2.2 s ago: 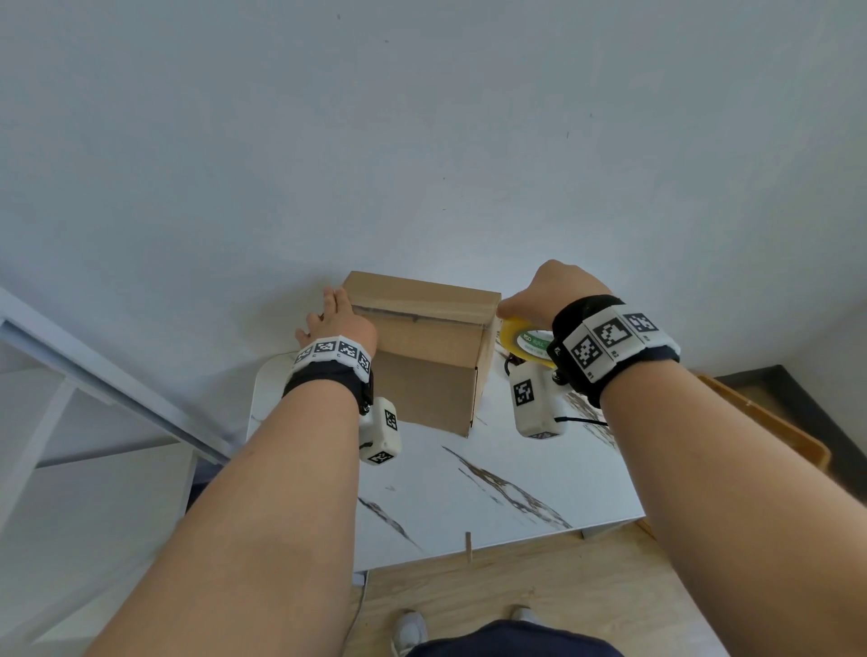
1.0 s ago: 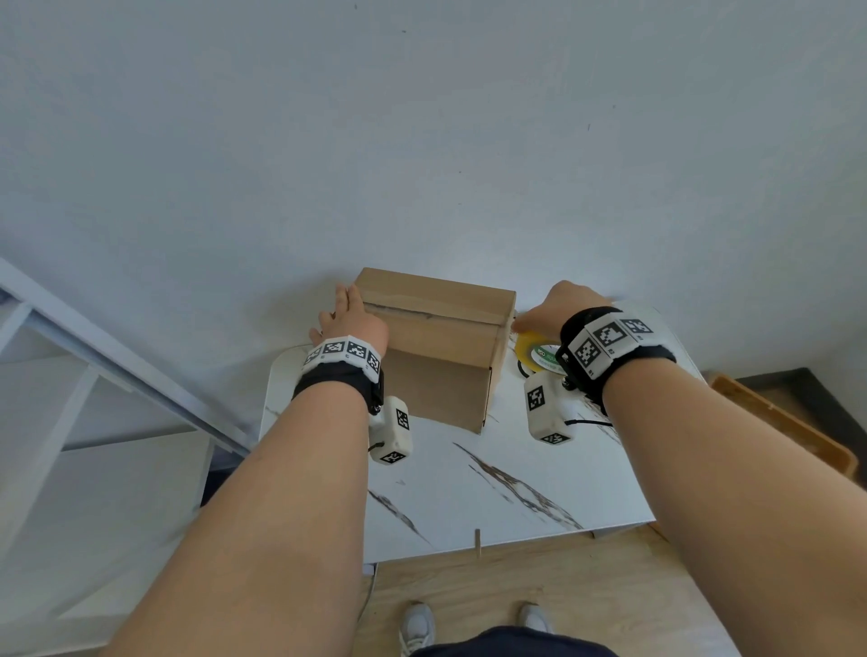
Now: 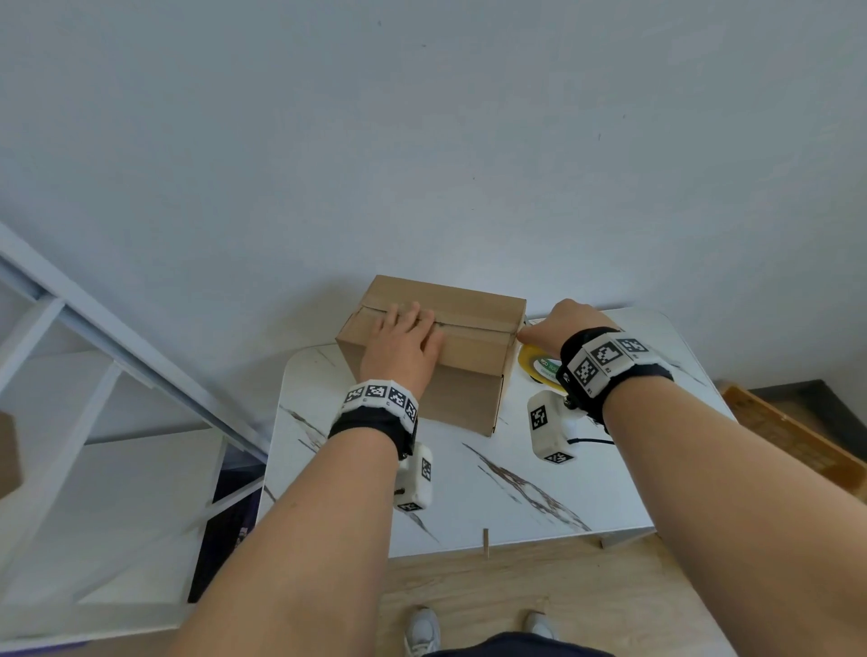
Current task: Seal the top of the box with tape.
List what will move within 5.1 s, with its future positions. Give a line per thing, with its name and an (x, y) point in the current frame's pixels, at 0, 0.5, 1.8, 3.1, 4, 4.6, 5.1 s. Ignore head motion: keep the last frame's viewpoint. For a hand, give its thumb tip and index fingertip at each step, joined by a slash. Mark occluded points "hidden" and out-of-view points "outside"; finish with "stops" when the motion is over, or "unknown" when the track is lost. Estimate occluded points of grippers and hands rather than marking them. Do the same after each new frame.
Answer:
brown cardboard box: (439, 350) (439, 350) (439, 350) (410, 355) (393, 367) stops
yellow tape roll: (549, 366) (547, 369) (543, 372) (523, 355) (534, 346) stops
black-handled scissors: hidden hidden hidden hidden (543, 362) (545, 387) (551, 400)
left hand: (437, 329)/(429, 308) (479, 344)/(480, 321) (437, 320)/(422, 296) (504, 313)/(458, 296) (496, 316)/(475, 297) stops
right hand: (530, 334)/(549, 342) (531, 333)/(554, 345) (523, 335)/(553, 350) (513, 339)/(514, 337) (571, 381)/(553, 372) (557, 402)/(555, 405) (551, 407)/(566, 416)

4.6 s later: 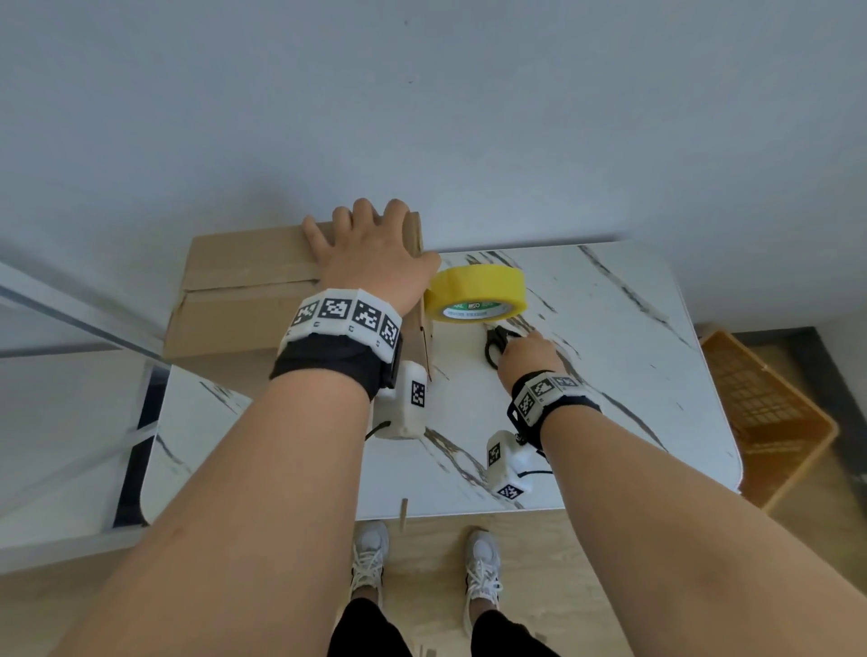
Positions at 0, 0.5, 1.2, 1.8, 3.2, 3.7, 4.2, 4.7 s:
yellow tape roll: (475, 294) (483, 300) (448, 338) (446, 343) (457, 322) (451, 326) (452, 318) (450, 296)
black-handled scissors: (499, 339) (501, 358) (528, 333) (472, 390) (454, 364) (463, 360) (480, 365) (537, 358)
left hand: (425, 253)/(406, 221) (423, 254)/(404, 221) (422, 276)/(391, 213) (405, 256)/(384, 212) (464, 311)/(449, 287) (476, 311)/(442, 284) (466, 272)/(425, 238) (474, 257)/(431, 241)
right hand: (510, 359)/(509, 360) (501, 365)/(515, 380) (501, 346)/(506, 367) (460, 382)/(461, 440) (441, 336)/(442, 395) (454, 338)/(462, 393) (463, 356)/(482, 402) (520, 351)/(524, 396)

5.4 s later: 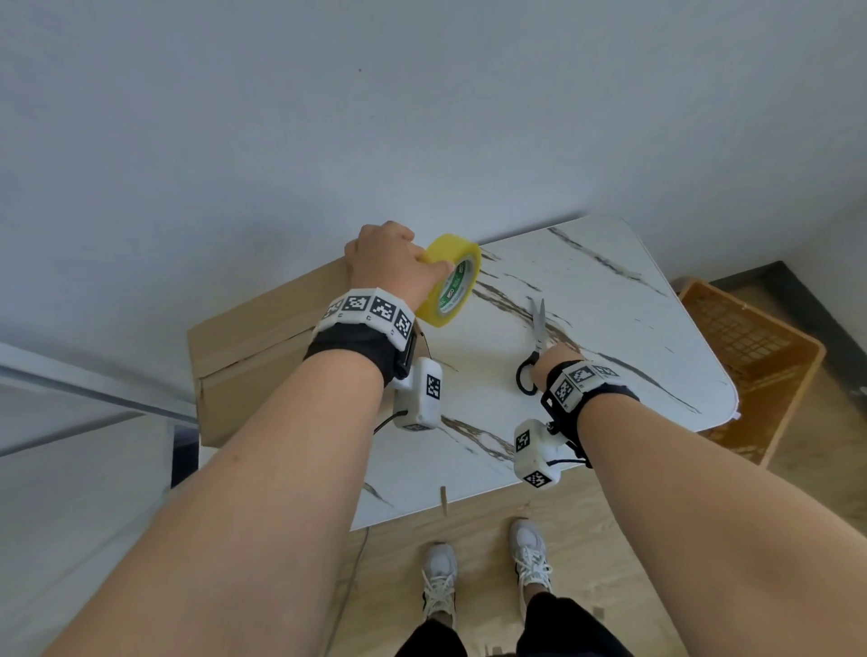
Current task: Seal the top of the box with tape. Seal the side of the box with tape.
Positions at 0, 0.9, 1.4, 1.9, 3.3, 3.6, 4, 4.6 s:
brown cardboard box: (301, 350) (301, 350) (301, 350) (301, 350) (301, 350) (317, 357) (316, 359) (337, 310)
yellow tape roll: (448, 279) (489, 293) (542, 320) (531, 340) (531, 340) (531, 340) (531, 340) hidden
black-handled scissors: (538, 347) (534, 364) (531, 378) stops
left hand: (452, 261)/(428, 259) (448, 246)/(447, 231) (418, 231)/(433, 219) (373, 236)/(389, 206) (361, 269)/(353, 238) (236, 291)/(216, 258) (228, 333)/(214, 357) (234, 314)/(250, 330)
right hand: (534, 374)/(537, 367) (491, 316)/(513, 290) (534, 350)/(542, 321) (498, 301)/(490, 305) (415, 290)/(406, 314) (395, 271)/(410, 316) (421, 300)/(410, 296) (425, 257)/(437, 231)

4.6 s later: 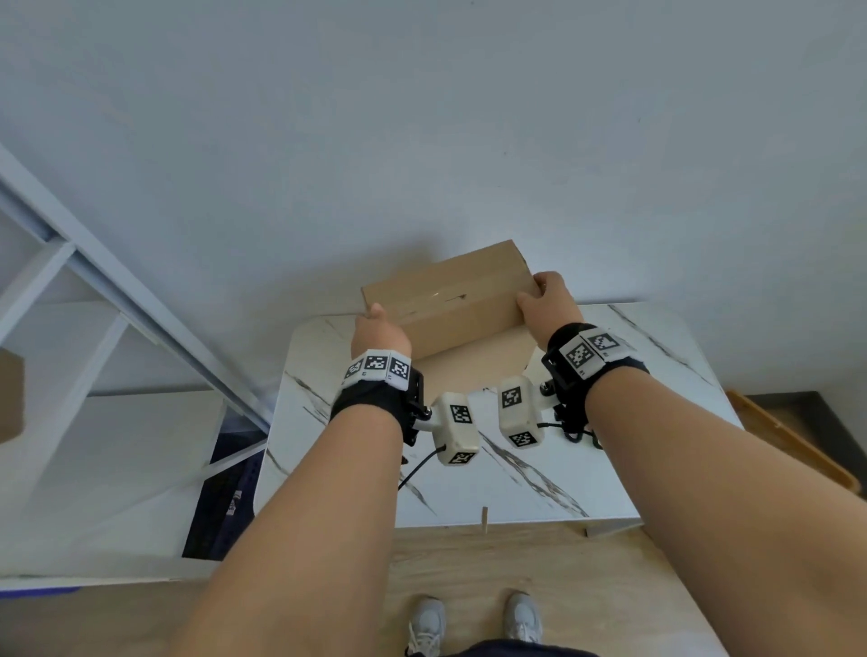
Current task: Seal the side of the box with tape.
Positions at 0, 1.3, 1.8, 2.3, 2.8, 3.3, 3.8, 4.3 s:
yellow tape roll: hidden (598, 381) (600, 362) (627, 315) (633, 297) (627, 299) (624, 299) (632, 310)
left hand: (370, 304)/(367, 323) (531, 323)/(532, 301) (533, 316)/(537, 295) (576, 272)/(575, 252) (599, 269)/(586, 252) (580, 257)/(584, 270) (573, 256)/(569, 260) (588, 288)/(586, 293)
right hand: (524, 295)/(534, 279) (586, 415)/(579, 400) (603, 379)/(589, 373) (639, 325)/(641, 327) (642, 310)/(624, 308) (635, 309)/(616, 304) (634, 309)/(613, 304) (635, 321)/(631, 328)

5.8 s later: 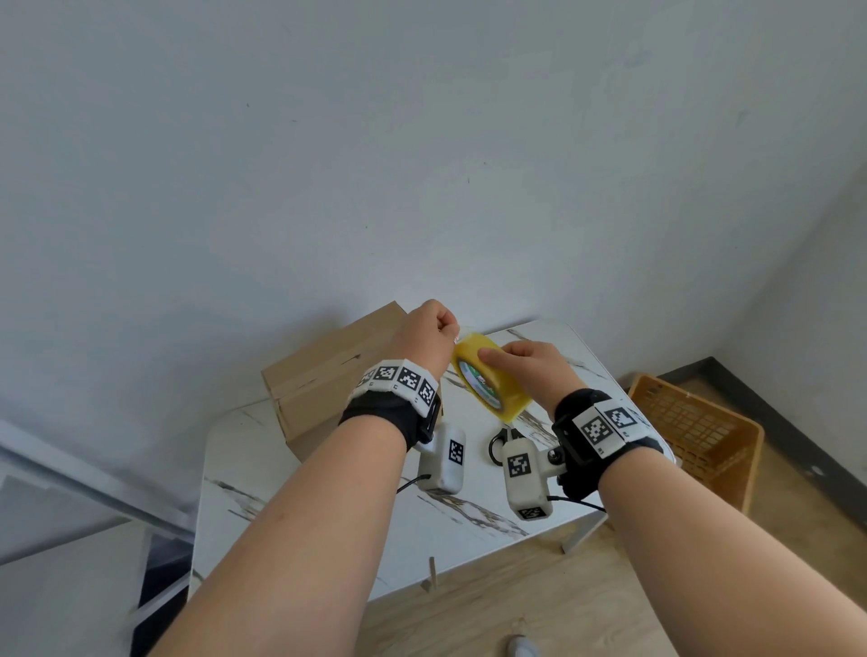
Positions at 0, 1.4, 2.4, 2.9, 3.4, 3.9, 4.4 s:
brown cardboard box: (349, 379) (363, 381) (365, 403) stops
yellow tape roll: (490, 378) (506, 424) (492, 416) (507, 415) (510, 384) (501, 379) (485, 389)
left hand: (451, 326)/(457, 328) (399, 337)/(378, 308) (445, 365)/(417, 350) (453, 331)/(452, 338) (443, 313)/(430, 322) (402, 305)/(393, 321) (392, 305)/(377, 316)
right hand: (481, 349)/(494, 375) (486, 370)/(488, 383) (476, 365)/(480, 378) (484, 356)/(501, 356) (503, 341)/(512, 358) (488, 333)/(500, 357) (466, 343)/(483, 370)

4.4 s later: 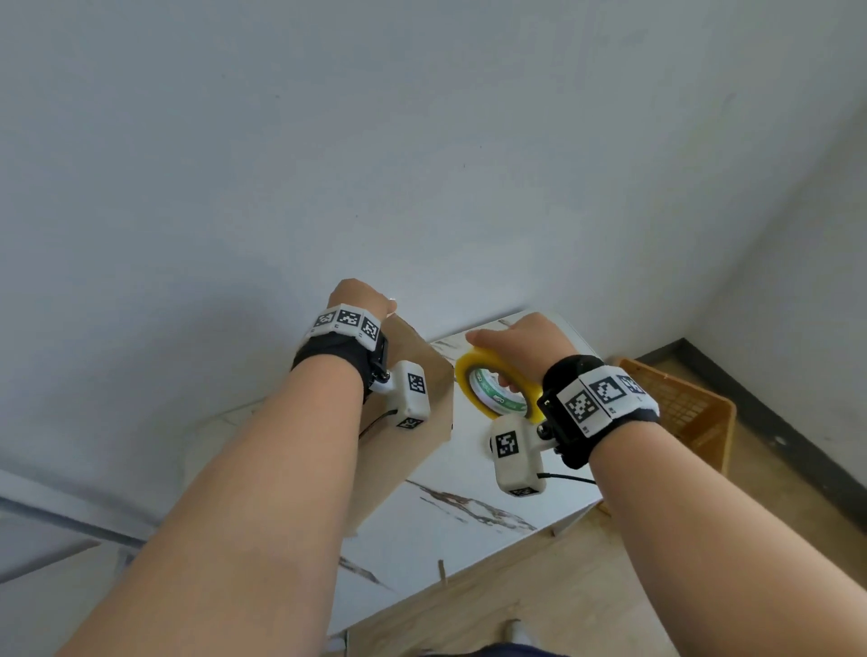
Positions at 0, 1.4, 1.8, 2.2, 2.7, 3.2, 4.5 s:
yellow tape roll: (499, 387) (486, 412) (485, 411) (489, 413) (490, 413) (486, 421) (485, 423)
left hand: (389, 300)/(374, 313) (390, 315)/(385, 322) (399, 314)/(381, 324) unknown
right hand: (477, 340)/(495, 368) (474, 386)/(489, 395) (474, 383)/(493, 391) (468, 372)/(489, 387) (466, 372)/(485, 386) (465, 377)/(480, 389) (463, 372)/(483, 403)

